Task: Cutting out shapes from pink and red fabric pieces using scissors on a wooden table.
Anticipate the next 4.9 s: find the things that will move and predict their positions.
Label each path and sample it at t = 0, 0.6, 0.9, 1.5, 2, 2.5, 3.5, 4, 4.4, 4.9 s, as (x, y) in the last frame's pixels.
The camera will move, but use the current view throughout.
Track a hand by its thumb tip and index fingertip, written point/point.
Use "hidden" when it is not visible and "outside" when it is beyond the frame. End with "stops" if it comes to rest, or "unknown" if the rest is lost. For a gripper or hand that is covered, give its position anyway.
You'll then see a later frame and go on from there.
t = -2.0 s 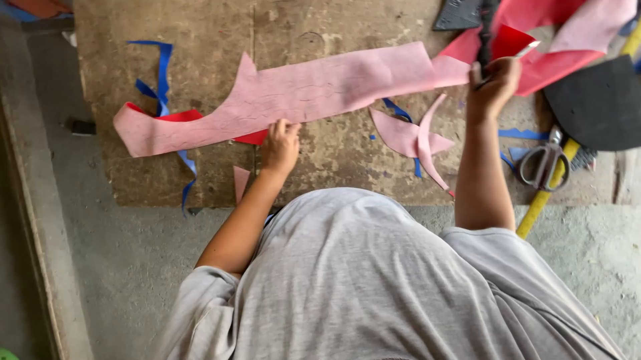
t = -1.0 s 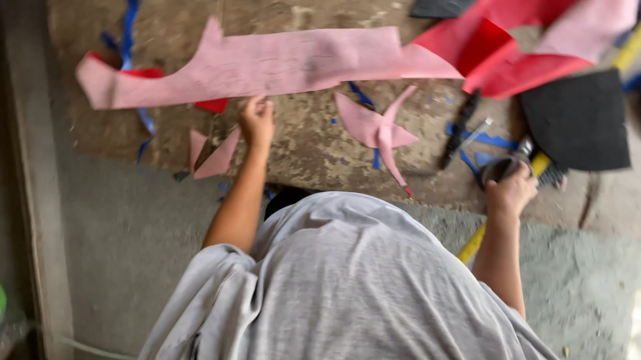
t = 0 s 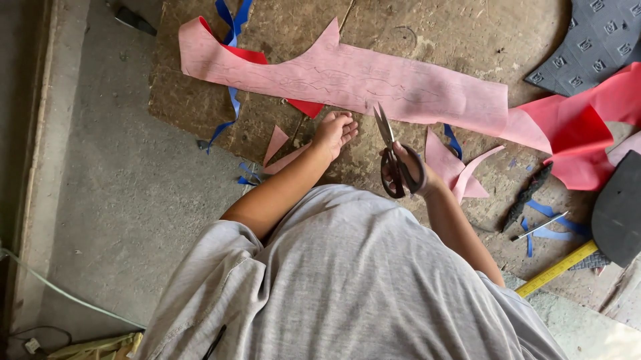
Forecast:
large metal scissors with dark handles: (395, 154) (391, 143) (390, 137) (397, 149) (388, 147) (387, 158) (372, 177) (370, 177) (372, 180) (370, 186)
pink and red fabric with traced outlines: (351, 78) (354, 73) (350, 66) (357, 75) (343, 90) (341, 111) (294, 148) (287, 182) (258, 213) (269, 192)
left hand: (352, 118)/(349, 114) (358, 103)/(357, 90) (364, 88)/(354, 73) (361, 94)/(338, 62) (361, 96)/(336, 54) (364, 113)/(351, 59) (349, 114)/(330, 58) (360, 125)/(345, 64) (355, 118)/(342, 58) (360, 114)/(336, 52)
right hand: (394, 140)/(381, 155) (389, 132)/(375, 140) (389, 124)/(376, 132) (397, 145)/(385, 152) (393, 148)/(385, 150) (391, 157)/(383, 153) (384, 172)/(372, 161) (383, 170)/(373, 162) (379, 171)/(371, 159) (378, 177)/(366, 162)

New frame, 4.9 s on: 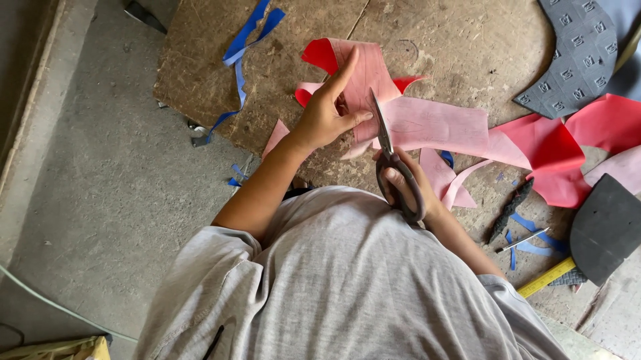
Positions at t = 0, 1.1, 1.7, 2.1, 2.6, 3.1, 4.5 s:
large metal scissors with dark handles: (392, 160) (404, 148) (450, 151) (467, 192) (457, 203) (453, 205) (441, 203)
pink and red fabric with traced outlines: (367, 82) (385, 86) (407, 124) (453, 90) (473, 113) (473, 121) (461, 133)
left hand: (370, 114)/(355, 51) (385, 122)/(373, 60) (408, 130)/(418, 95) (435, 128)/(460, 67) (437, 153)/(491, 94) (434, 161)/(492, 100) (421, 145)/(465, 110)
right hand: (386, 170)/(373, 159) (402, 149)/(384, 144) (406, 159)/(439, 132) (443, 202)/(447, 169) (437, 221)/(437, 178) (434, 224)/(431, 194) (421, 224)/(423, 199)

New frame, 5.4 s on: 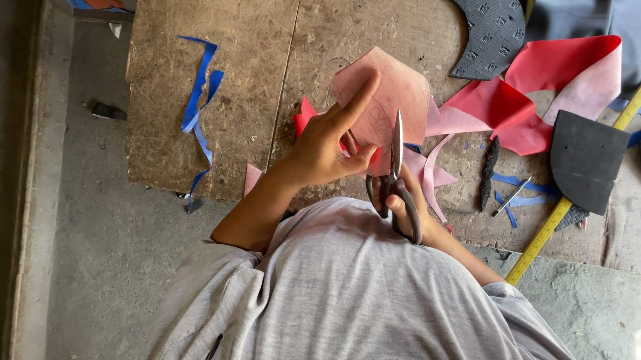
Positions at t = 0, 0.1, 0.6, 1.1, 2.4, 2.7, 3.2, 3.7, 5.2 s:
large metal scissors with dark handles: (395, 180) (395, 180) (396, 180) (394, 177) (395, 166) (417, 166) (397, 175) (384, 179) (398, 174)
pink and red fabric with traced outlines: (387, 102) (385, 102) (386, 116) (377, 129) (361, 154) (374, 200) (359, 82) (348, 88) (382, 92)
left hand: (370, 150)/(376, 80) (367, 152)/(375, 79) (364, 164)/(384, 89) (368, 146)/(370, 73) (364, 143)/(365, 68) (378, 209)/(398, 203) (357, 95)/(344, 54) (350, 103)/(326, 56) (380, 129)/(375, 62)
right hand: (388, 199)/(373, 172) (387, 199)/(374, 177) (384, 198)/(379, 177) (385, 197)/(378, 168) (376, 183)/(382, 149) (395, 162)/(403, 129) (388, 192)/(380, 166) (372, 199)/(367, 171) (382, 182)/(379, 174)

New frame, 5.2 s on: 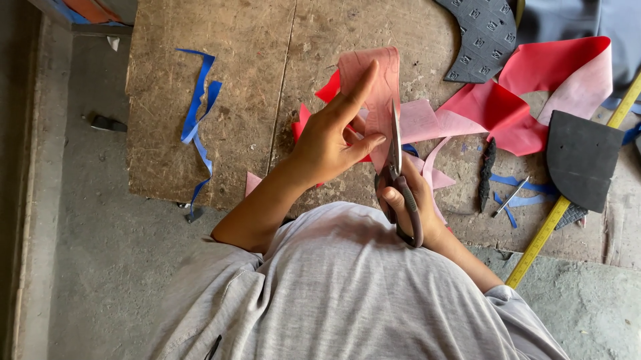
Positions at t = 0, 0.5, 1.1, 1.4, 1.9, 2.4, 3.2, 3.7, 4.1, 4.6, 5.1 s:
pink and red fabric with traced outlines: (379, 98) (384, 106) (386, 108) (388, 111) (383, 104) (383, 109) (384, 103) (389, 102) (389, 117) (392, 102) (392, 99)
left hand: (378, 134)/(371, 69) (375, 151)/(385, 79) (381, 127)/(387, 84) (393, 130)/(387, 90) (383, 116)/(378, 73) (378, 139)/(397, 77) (383, 130)/(379, 65) (389, 136)/(383, 64) (377, 156)/(393, 80) (382, 140)/(395, 75) (379, 161)/(387, 72)
right hand: (382, 186)/(379, 178) (386, 195)/(380, 173) (393, 198)/(388, 185) (398, 189)/(386, 170) (385, 188)/(383, 177) (394, 204)/(388, 167) (396, 203)/(379, 173) (397, 199)/(378, 171) (397, 204)/(387, 163) (397, 201)/(387, 157) (395, 200)/(385, 166)

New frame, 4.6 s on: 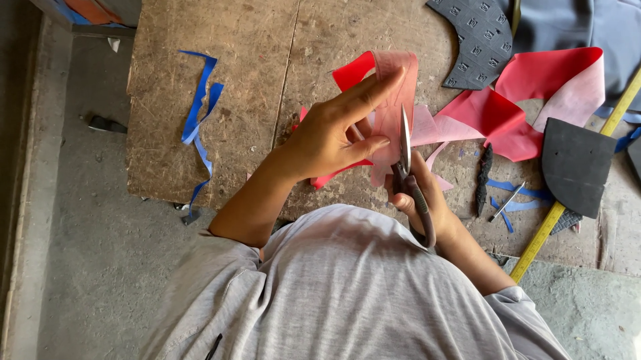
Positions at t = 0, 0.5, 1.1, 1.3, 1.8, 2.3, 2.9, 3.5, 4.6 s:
pink and red fabric with traced outlines: (393, 104) (393, 102) (387, 90) (386, 92) (393, 96) (390, 103) (388, 87) (393, 98) (388, 100)
left hand: (383, 141)/(396, 78) (380, 162)/(388, 75) (384, 129)/(378, 61) (382, 132)/(380, 61) (384, 156)/(385, 70) (369, 165)/(383, 74) (374, 123)/(386, 72) (396, 126)/(379, 76) (384, 140)/(391, 87)
right hand: (397, 202)/(387, 159) (395, 200)/(385, 167) (393, 198)/(382, 169) (391, 194)/(378, 176) (394, 191)/(386, 160) (395, 187)/(386, 161) (394, 203)/(387, 181) (402, 185)/(384, 171) (391, 198)/(390, 165)

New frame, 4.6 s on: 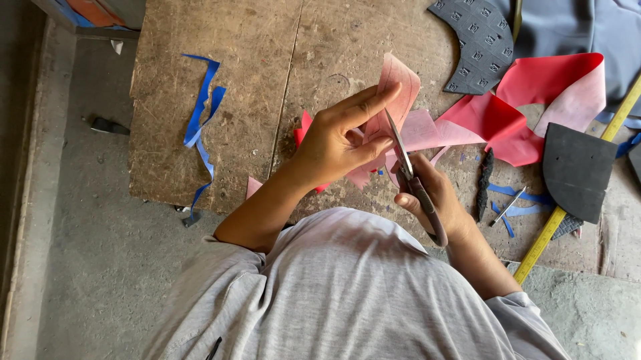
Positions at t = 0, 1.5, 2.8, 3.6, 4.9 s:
large metal scissors with dark handles: (413, 180) (417, 176) (457, 153) (393, 182) (401, 181)
pink and red fabric with traced outlines: (393, 102) (416, 105) (392, 176) (354, 96) (387, 122)
left hand: (388, 142)/(396, 90) (393, 147)/(411, 96) (369, 176)/(391, 152) (367, 117)/(350, 71) (387, 155)/(387, 76)
right hand: (395, 200)/(393, 168) (409, 192)/(397, 165) (424, 169)/(430, 141) (370, 192)/(369, 173) (391, 198)/(383, 171)

